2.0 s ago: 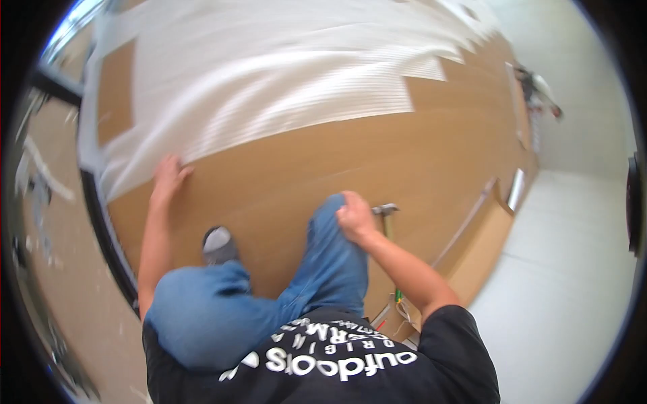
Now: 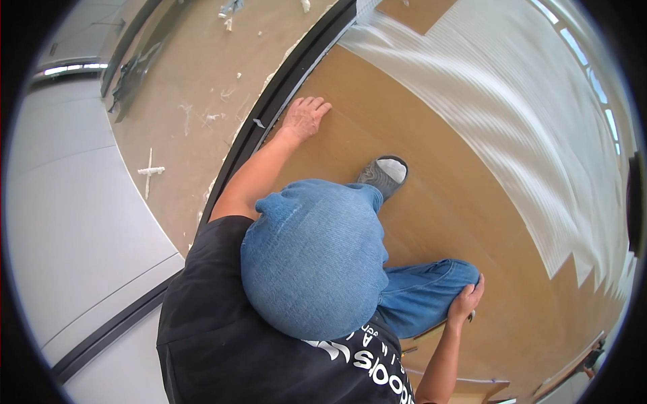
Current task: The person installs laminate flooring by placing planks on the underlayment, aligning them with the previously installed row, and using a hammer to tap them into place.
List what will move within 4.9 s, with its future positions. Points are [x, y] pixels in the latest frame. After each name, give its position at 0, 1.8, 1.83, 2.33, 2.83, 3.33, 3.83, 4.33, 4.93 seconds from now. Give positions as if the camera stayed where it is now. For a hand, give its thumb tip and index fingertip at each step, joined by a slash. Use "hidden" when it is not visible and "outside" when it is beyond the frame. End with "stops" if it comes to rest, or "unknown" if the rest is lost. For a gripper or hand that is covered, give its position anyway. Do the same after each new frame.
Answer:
light brown laminate plank: [462, 194] [443, 170] [442, 171] [442, 173] [443, 173] [443, 172] [440, 171] [440, 175] [438, 170]
left hand: [319, 114]/[328, 105] [317, 125]/[332, 109] [317, 124]/[332, 109] [312, 124]/[328, 106] [314, 125]/[334, 109] [309, 121]/[322, 101] [317, 122]/[334, 103] [326, 133]/[340, 110] [341, 149]/[352, 125]
right hand: [472, 285]/[482, 274] [418, 100]/[434, 105] [418, 100]/[434, 104] [416, 102]/[433, 101] [417, 102]/[435, 103] [417, 102]/[434, 101] [416, 106]/[434, 103] [415, 112]/[432, 102] [417, 113]/[432, 102]

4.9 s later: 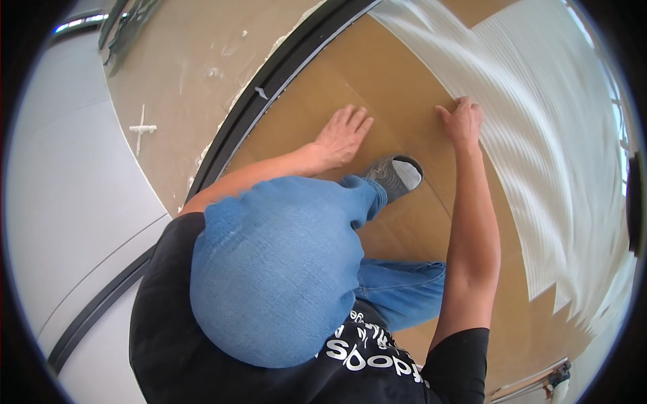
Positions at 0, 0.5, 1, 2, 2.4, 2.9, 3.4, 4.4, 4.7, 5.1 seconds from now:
claw hammer with yellow-green handle: [444, 316] [444, 316] [444, 316] [425, 315] [493, 289] [542, 235] [542, 237] [545, 239] stops
light brown laminate plank: [448, 170] [467, 179] [464, 183] [462, 182] [463, 187] stops
left hand: [349, 134]/[366, 110] [416, 112]/[444, 93] [409, 105]/[435, 86] [419, 111]/[444, 94] [419, 114]/[444, 95] [422, 118]/[447, 100] [421, 116]/[447, 99] stops
right hand: [440, 109]/[458, 101] [433, 111]/[450, 102] [402, 203]/[439, 188] [422, 311]/[429, 317] [487, 292]/[490, 296] [544, 249]/[547, 245] [546, 250]/[546, 246] [548, 254]/[551, 250] stops

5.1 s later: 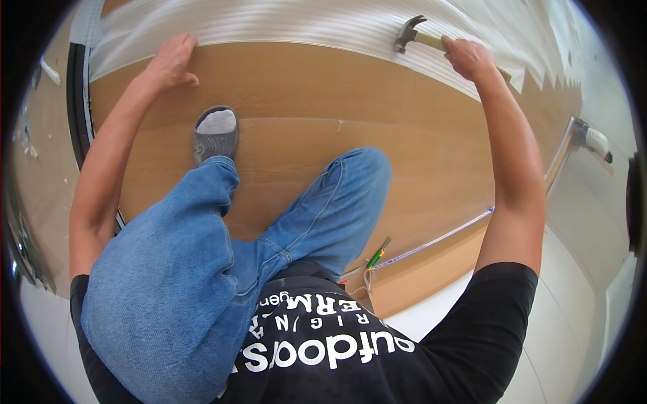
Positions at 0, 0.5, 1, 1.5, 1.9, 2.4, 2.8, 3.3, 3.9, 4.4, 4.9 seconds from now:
claw hammer with yellow-green handle: [431, 41] [433, 43] [429, 48] [425, 37] [372, 23] [333, 1] [306, 11] [305, 14] [383, 23] [427, 35] [429, 48]
light brown laminate plank: [297, 80] [300, 80] [298, 81] [285, 80] [273, 88] [296, 85] [302, 85] [296, 87] [302, 87] [315, 90] [315, 91]
left hand: [190, 79]/[195, 44] [191, 79]/[197, 43] [191, 77]/[195, 43] [196, 80]/[195, 51] [197, 89]/[199, 69] [214, 81]/[216, 58] [208, 86]/[211, 49] [205, 86]/[208, 50] [201, 89]/[206, 49] stops
right hand: [448, 55]/[451, 48] [452, 54]/[454, 46] [446, 60]/[448, 52] [444, 54]/[442, 35] [398, 39]/[392, 18] [360, 16]/outside [334, 20]/[334, 9] [335, 20]/[335, 10] [409, 35]/[406, 23] [446, 50]/[448, 43] [448, 60]/[450, 53]

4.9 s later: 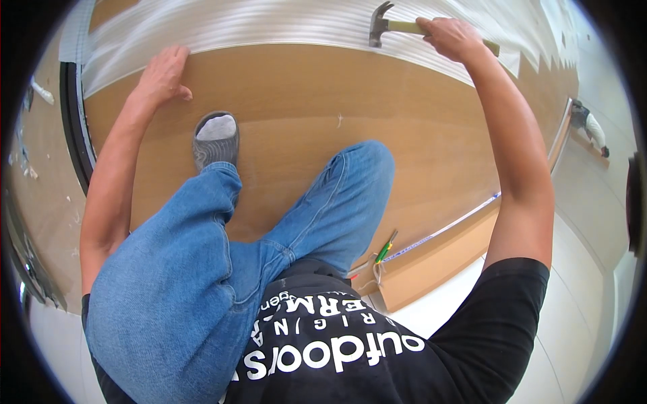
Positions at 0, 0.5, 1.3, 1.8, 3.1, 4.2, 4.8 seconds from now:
claw hammer with yellow-green handle: [405, 27] [420, 37] [277, 5] [167, 11] [182, 10] [337, 79] [153, 29]
light brown laminate plank: [297, 82] [300, 81] [277, 81] [266, 79] [258, 78] [242, 81] [227, 85]
left hand: [183, 91]/[185, 55] [182, 94]/[188, 55] [190, 91]/[190, 54] [184, 98]/[179, 60] [198, 74]/[193, 53] [119, 110]/[124, 70] [105, 115]/[105, 81]
right hand: [426, 36]/[428, 30] [440, 47]/[441, 40] [302, 13]/outside [189, 13]/outside [194, 25]/[200, 3] [348, 100]/[351, 75] [172, 27]/[169, 16]

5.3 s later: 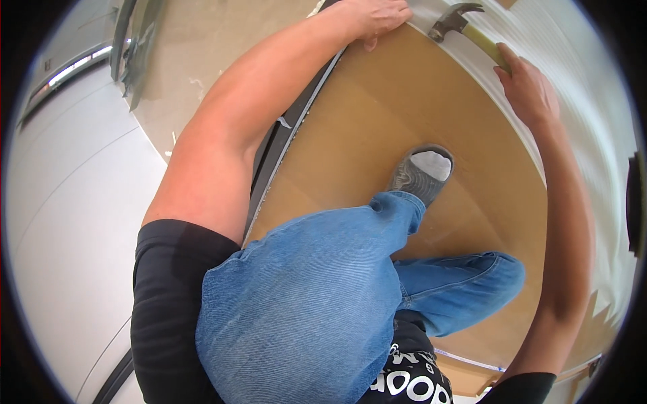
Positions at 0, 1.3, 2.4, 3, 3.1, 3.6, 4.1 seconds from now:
claw hammer with yellow-green handle: [482, 42] [479, 32] [471, 31] [473, 19] [465, 25] stops
right hand: [501, 67]/[501, 47] [496, 57]/[498, 37] [492, 54]/[493, 35] [490, 46]/[489, 24] [489, 48]/[488, 27] [485, 49]/[482, 27] [483, 49]/[481, 27]

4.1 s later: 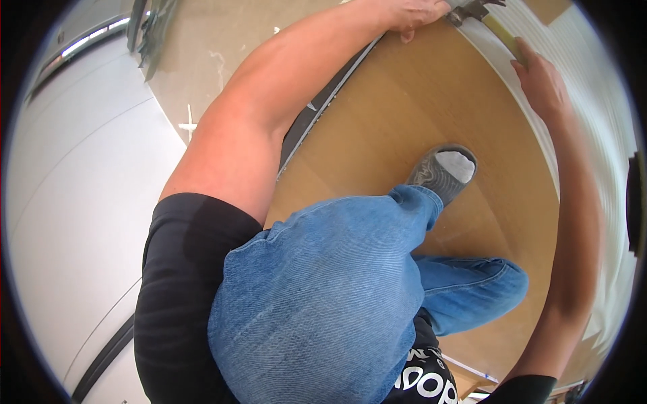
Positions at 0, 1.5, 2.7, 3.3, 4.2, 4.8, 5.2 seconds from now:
claw hammer with yellow-green handle: [501, 33] [535, 303] hidden hidden [502, 313] stops
light brown laminate plank: [511, 168] [518, 179] stops
left hand: [404, 36]/[433, 12] [450, 84]/[447, 36] [432, 68]/[416, 18] [415, 139]/[412, 97] [438, 129]/[429, 80] [372, 178]/[366, 150] [374, 160]/[368, 131]
right hand: [517, 59]/[518, 38] [524, 299]/[526, 295] [560, 244]/[569, 260] [562, 242]/[572, 259] [535, 189]/[553, 172] [501, 304]/[508, 293] [455, 297]/[467, 299]

